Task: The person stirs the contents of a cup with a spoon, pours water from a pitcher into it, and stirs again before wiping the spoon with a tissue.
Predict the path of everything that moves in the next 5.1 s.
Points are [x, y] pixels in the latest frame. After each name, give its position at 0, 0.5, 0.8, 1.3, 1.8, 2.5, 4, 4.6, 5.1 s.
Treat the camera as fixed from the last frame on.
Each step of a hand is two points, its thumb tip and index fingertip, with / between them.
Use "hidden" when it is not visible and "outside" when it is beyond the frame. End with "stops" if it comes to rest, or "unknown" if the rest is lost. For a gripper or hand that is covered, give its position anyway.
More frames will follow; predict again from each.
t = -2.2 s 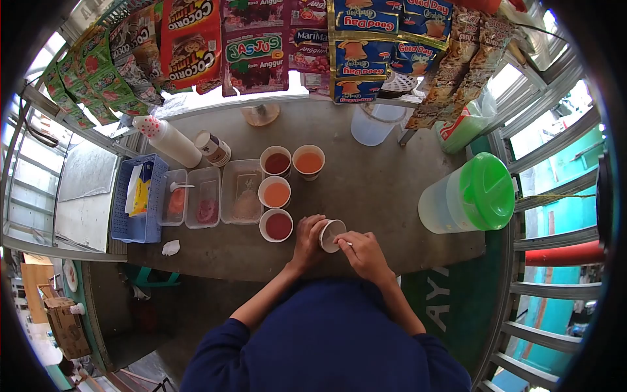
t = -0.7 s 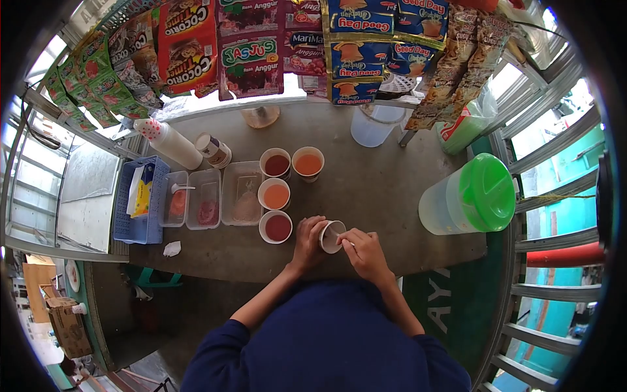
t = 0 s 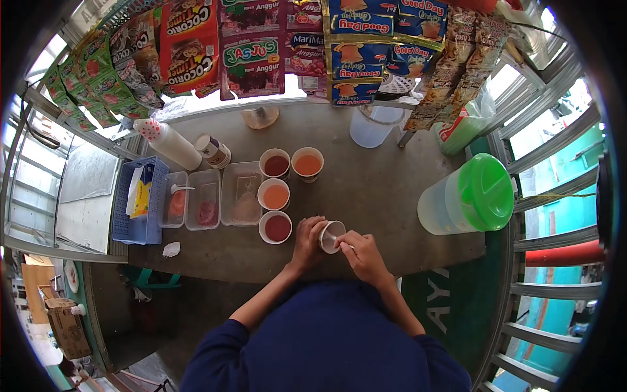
small white plastic spoon: [338, 240] [330, 241] [328, 241] [334, 240] [331, 237] [333, 244] [330, 248] [330, 241] [327, 250]
right hand: [342, 247]/[337, 249] [341, 248]/[336, 249] [340, 249]/[336, 250] [342, 247]/[337, 248] [343, 252]/[336, 251] [356, 252]/[349, 250] [350, 254]/[343, 255] [352, 247]/[345, 248] [345, 258]/[340, 257]

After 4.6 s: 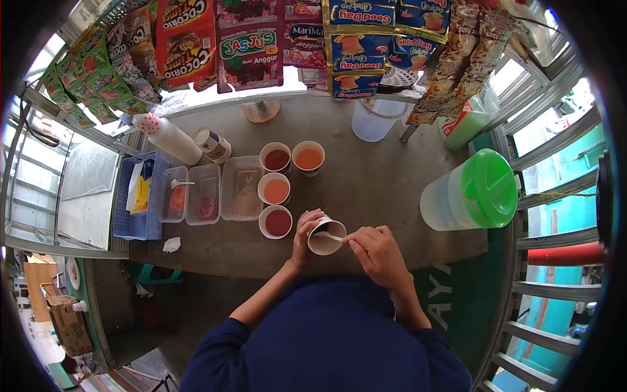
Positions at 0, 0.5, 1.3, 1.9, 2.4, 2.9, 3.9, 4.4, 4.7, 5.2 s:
paper cup with brown drink: [326, 236] [324, 236] [326, 235] [322, 236] [327, 240] [335, 234] [342, 228] stops
small white plastic spoon: [331, 236] [328, 246] [330, 243] [330, 232] [327, 239] [340, 234] [343, 229] [342, 231] [346, 222] [344, 227]
left hand: [336, 240]/[317, 221] [336, 243]/[315, 221] [340, 243]/[316, 220] [339, 245]/[312, 220] [339, 245]/[316, 223] [336, 238]/[327, 219] [342, 235]/[336, 211] stops
right hand: [353, 243]/[346, 243] [346, 254]/[341, 253] [346, 254]/[344, 257] [346, 251]/[343, 252] [343, 253]/[337, 249] [348, 241]/[346, 243] [350, 235]/[349, 240] [349, 234]/[348, 237] [353, 227]/[350, 228] [352, 228]/[349, 235]

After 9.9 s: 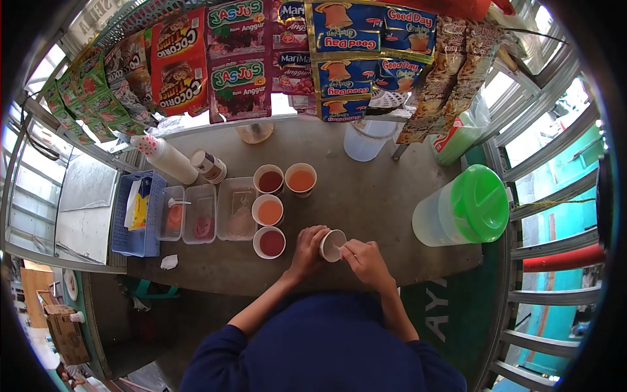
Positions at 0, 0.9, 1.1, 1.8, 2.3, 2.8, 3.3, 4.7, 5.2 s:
paper cup with brown drink: [333, 246] [333, 245] [332, 246] [332, 246] [333, 245] [333, 245] [333, 244] [333, 242] [350, 261]
small white plastic spoon: [339, 248] [339, 248] [339, 247] [338, 247] [338, 247] [338, 247] [337, 246] [344, 249] [361, 267]
right hand: [344, 250]/[345, 255] [344, 250]/[346, 257] [344, 250]/[345, 257] [343, 251]/[344, 258] [341, 251]/[343, 257] [342, 249]/[345, 256] [342, 246]/[343, 252] [343, 255]/[342, 258] [358, 267]/[355, 267]

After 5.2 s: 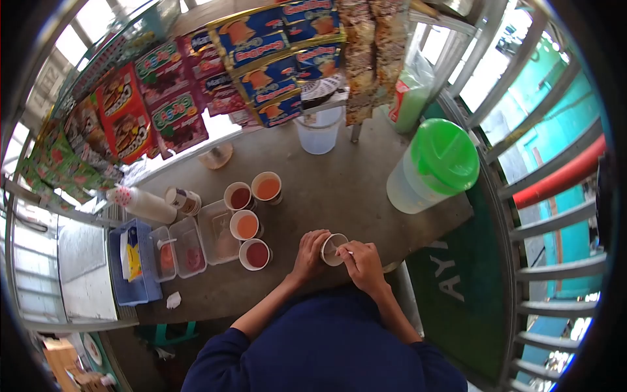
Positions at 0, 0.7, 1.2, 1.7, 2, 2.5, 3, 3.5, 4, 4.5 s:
paper cup with brown drink: [335, 250] [352, 269] [343, 271] [346, 269] stops
small white plastic spoon: [344, 252] [362, 278] [354, 276] [354, 281] [354, 278] [355, 275] [358, 276] [360, 278] [357, 276] [359, 269]
left hand: [334, 257]/[328, 233] [351, 278]/[352, 254] [341, 281]/[342, 256] [343, 280]/[344, 252] [343, 279]/[344, 251] [344, 282]/[346, 253] [345, 280]/[346, 253] [345, 281]/[348, 254] [345, 280]/[348, 253] [345, 275]/[345, 250]
right hand: [341, 253]/[339, 254] [360, 283]/[358, 281] [358, 281]/[354, 281] [354, 285]/[350, 283] [356, 284]/[352, 282] [359, 283]/[353, 281] [361, 282]/[357, 282] [364, 280]/[360, 281] [363, 278]/[360, 280] [363, 272]/[359, 274]

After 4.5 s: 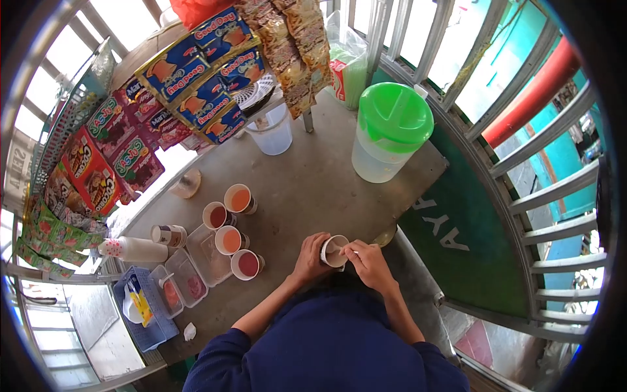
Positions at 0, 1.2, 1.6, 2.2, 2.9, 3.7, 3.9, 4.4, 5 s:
paper cup with brown drink: [335, 251] [296, 238] stops
small white plastic spoon: [344, 249] [298, 233] [296, 232] [295, 236] [297, 236] [299, 232] stops
left hand: [337, 259]/[328, 236] [304, 243]/[281, 228] stops
right hand: [348, 251]/[346, 254] [301, 233]/[303, 237] [301, 232]/[301, 239] [301, 234]/[302, 239] [301, 232]/[303, 238] stops

